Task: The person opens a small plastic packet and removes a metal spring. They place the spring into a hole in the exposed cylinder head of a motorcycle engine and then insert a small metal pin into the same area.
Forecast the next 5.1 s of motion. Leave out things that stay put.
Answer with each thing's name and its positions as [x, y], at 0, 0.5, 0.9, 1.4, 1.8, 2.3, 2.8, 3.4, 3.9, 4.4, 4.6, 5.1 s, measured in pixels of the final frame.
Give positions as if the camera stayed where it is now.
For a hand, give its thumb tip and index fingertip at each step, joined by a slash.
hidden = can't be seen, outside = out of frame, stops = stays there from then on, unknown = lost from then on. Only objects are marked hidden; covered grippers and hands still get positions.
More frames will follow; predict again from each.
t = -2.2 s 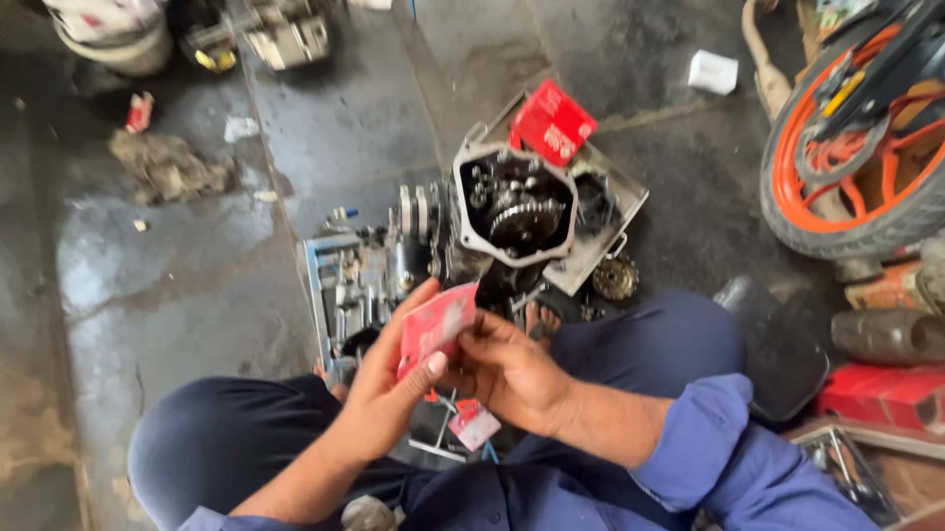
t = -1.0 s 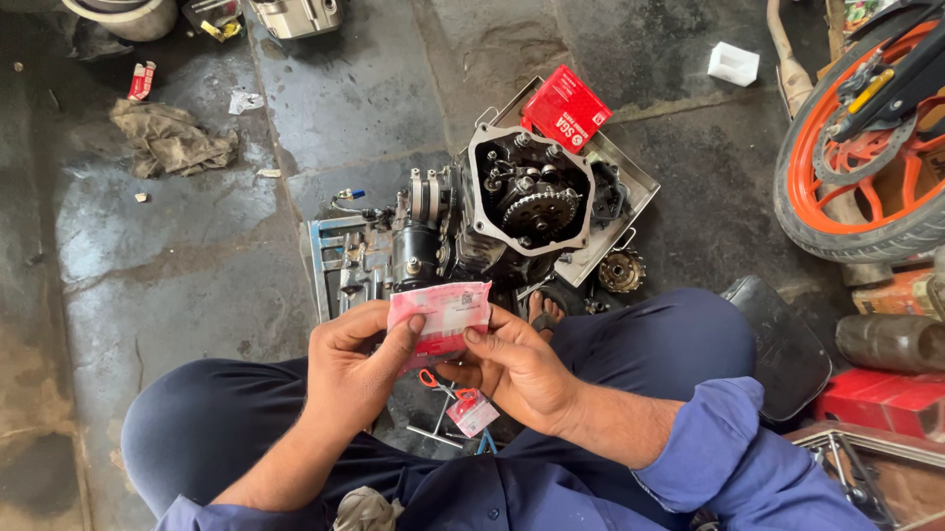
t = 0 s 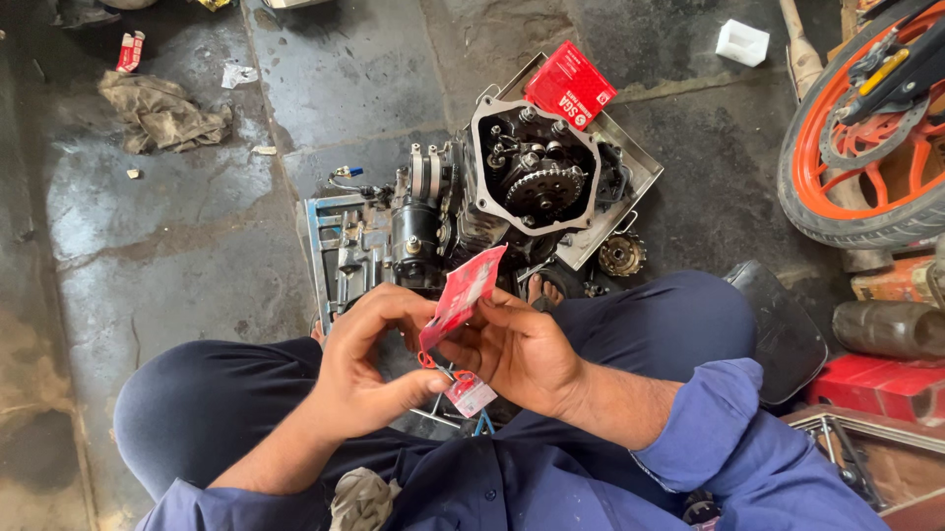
small pink plastic packet: [462, 295] [470, 300] [468, 291] [455, 345] [465, 399] [455, 357] [462, 350] [460, 344] [465, 347] [472, 357] [473, 359] [469, 369]
left hand: [447, 385]/[437, 313] [445, 362]/[429, 300] [447, 346]/[425, 283] [483, 409]/[436, 277] [513, 454]/[462, 355] [468, 423]/[405, 287] [467, 410]/[417, 280] [455, 384]/[417, 277] [470, 387]/[438, 297] [471, 391]/[448, 315] [480, 398]/[447, 315] [491, 423]/[438, 330]
right hand: [486, 294]/[457, 294] [495, 309]/[464, 308] [490, 307]/[461, 306] [479, 356]/[451, 355] [498, 350]/[462, 365] [497, 380]/[462, 363] [499, 382]/[477, 362] [495, 380]/[473, 363] [499, 378]/[478, 367] [503, 392]/[486, 376] [505, 393]/[487, 377] [510, 395]/[493, 382]

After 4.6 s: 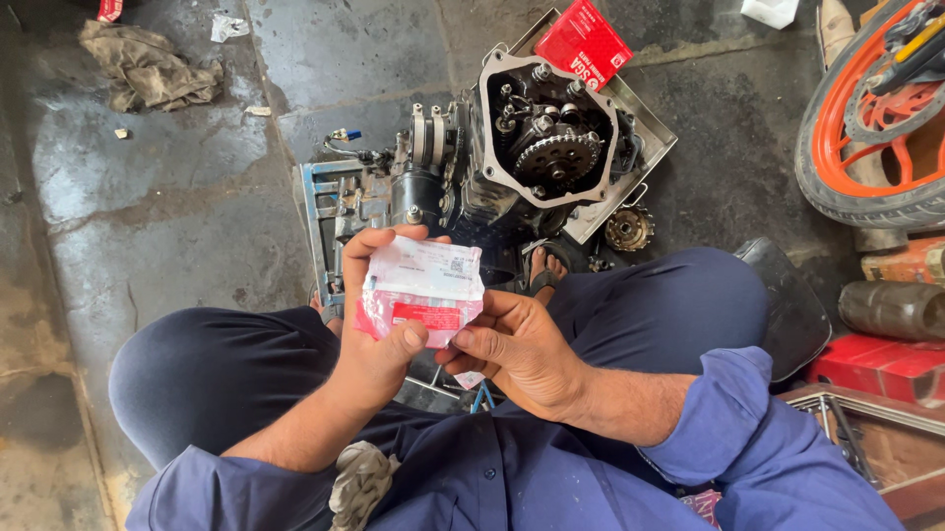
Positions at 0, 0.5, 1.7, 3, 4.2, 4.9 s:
small pink plastic packet: [422, 289] [416, 300] [413, 289] [437, 308] [438, 308] [456, 342]
left hand: [419, 330]/[391, 231] [434, 363]/[374, 246] [362, 285]/[374, 241] [450, 356]/[394, 258] [456, 357]/[394, 260] [501, 423]/[410, 320]
right hand: [464, 335]/[445, 316] [471, 337]/[451, 322] [478, 338]/[453, 334] [490, 347]/[469, 341] [487, 347]/[468, 338] [511, 371]/[481, 352]

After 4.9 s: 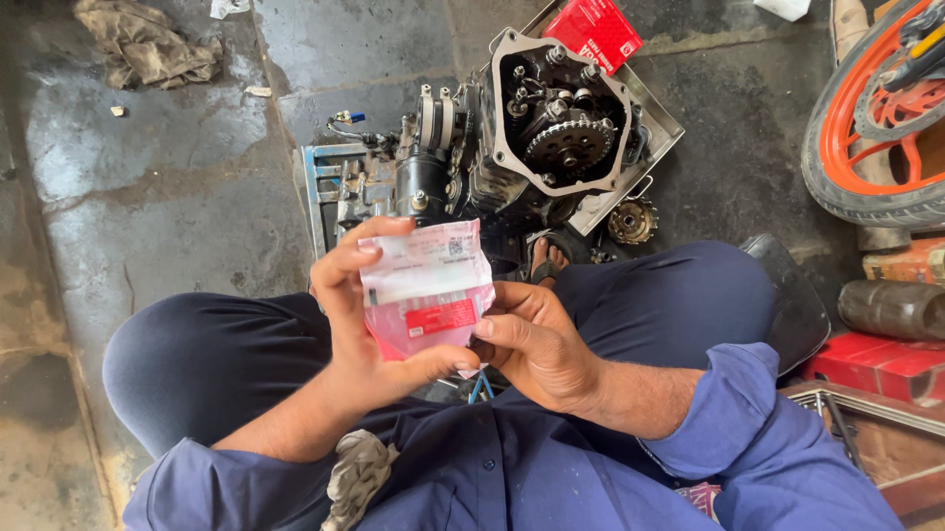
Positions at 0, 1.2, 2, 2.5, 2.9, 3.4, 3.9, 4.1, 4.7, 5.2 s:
small pink plastic packet: [427, 288] [425, 277] [429, 291] [435, 299] [443, 301] [474, 291] [464, 317] stops
left hand: [471, 372]/[373, 254] [458, 353]/[374, 240] [485, 370]/[379, 271] [493, 368]/[392, 281] [498, 371]/[397, 283] [522, 384]/[424, 268] [524, 403]/[449, 285] [518, 391]/[435, 286] [517, 392]/[414, 258] [518, 395]/[421, 271]
right hand: [487, 323]/[457, 305] [481, 317]/[460, 310] [487, 311]/[456, 304] [483, 317]/[459, 302] [486, 324]/[464, 303] [513, 317]/[492, 303] [501, 332]/[479, 322] [501, 332]/[474, 310] [500, 328]/[477, 306] [505, 324]/[478, 317]

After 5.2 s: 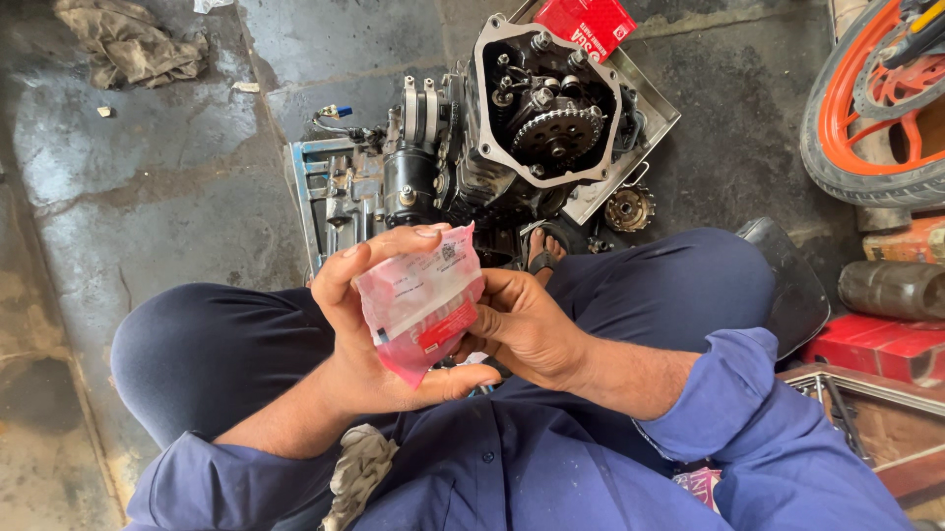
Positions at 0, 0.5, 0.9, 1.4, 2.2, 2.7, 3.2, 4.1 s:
small pink plastic packet: [422, 301] [436, 289] [440, 278] [442, 278] [438, 259] [444, 263] [442, 260] hidden
left hand: [484, 384]/[360, 251] [482, 381]/[358, 244] [442, 319]/[417, 239] [418, 277]/[429, 228] [401, 249]/[427, 234] [416, 264]/[438, 248] [416, 271]/[428, 244] [446, 312]/[518, 323]
right hand: [473, 309]/[446, 302] [487, 297]/[476, 280] [478, 296]/[454, 284] [472, 302]/[450, 287] [477, 290]/[465, 272] [488, 284]/[469, 272] [485, 272]/[449, 274] [487, 388]/[476, 386]

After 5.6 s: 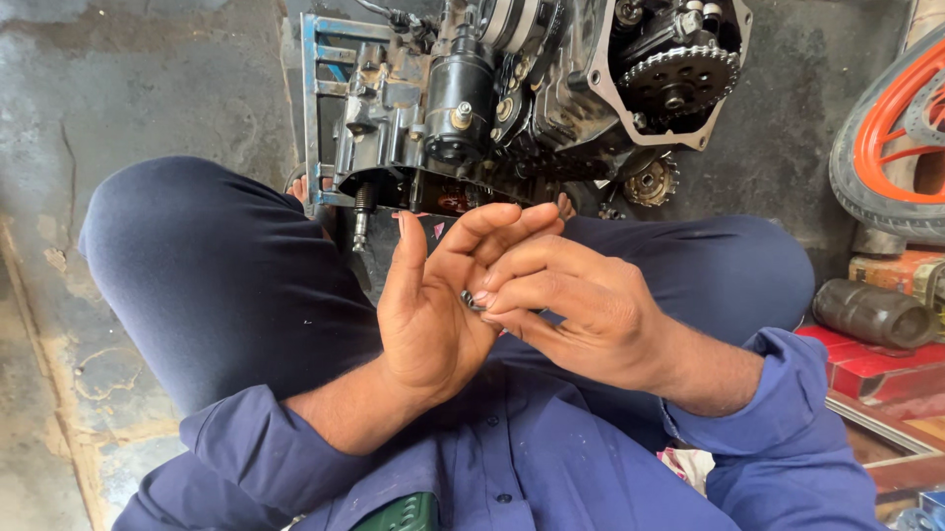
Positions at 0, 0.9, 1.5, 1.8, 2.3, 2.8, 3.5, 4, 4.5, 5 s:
small metal spring: [472, 301] [473, 288] [536, 270] [534, 261] [518, 261] [530, 224] [546, 176] [549, 171] [548, 172] [542, 178]
left hand: [394, 213]/[512, 211] [405, 206]/[507, 215] [509, 271]/[521, 266] [509, 265]/[518, 257] [495, 271]/[501, 260] [432, 230]/[436, 219] [517, 182]/[534, 157] [536, 180]/[550, 147] stops
right hand: [491, 318]/[493, 301] [482, 307]/[490, 295] [542, 278]/[586, 267] [537, 268]/[576, 248] [523, 275]/[575, 262] [517, 249]/[535, 239] [566, 179]/[571, 143] [570, 179]/[585, 137] [565, 177]/[576, 130] [556, 184]/[571, 133]

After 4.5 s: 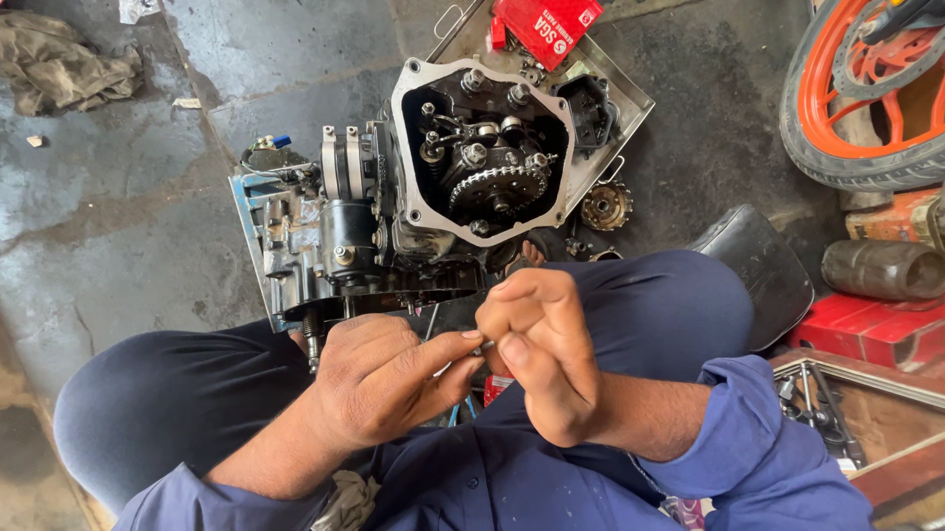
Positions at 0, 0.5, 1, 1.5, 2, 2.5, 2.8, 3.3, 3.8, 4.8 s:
small metal spring: [484, 347] [481, 352] [501, 266] [518, 190] [534, 124] [521, 130] [517, 143] [518, 145] [525, 148] hidden
small metal pin: hidden hidden hidden hidden [376, 320] [378, 322] [380, 324] [381, 327] [384, 331] [385, 337]
left hand: [470, 354]/[471, 330] [473, 355]/[471, 334] [463, 351]/[465, 332] [398, 326]/[385, 296] [382, 318]/[378, 300] [380, 318]/[374, 299] [379, 320]/[373, 305] [379, 324]/[372, 306] [379, 331]/[381, 314] [378, 338]/[378, 316]
right hand: [505, 342]/[502, 293] [501, 346]/[500, 293] [486, 348]/[468, 312] [574, 189]/[553, 200] [546, 122]/[537, 120] [535, 128]/[535, 120] [521, 143]/[525, 131] [526, 144]/[524, 135] [532, 148]/[536, 142] [531, 146]/[543, 146]

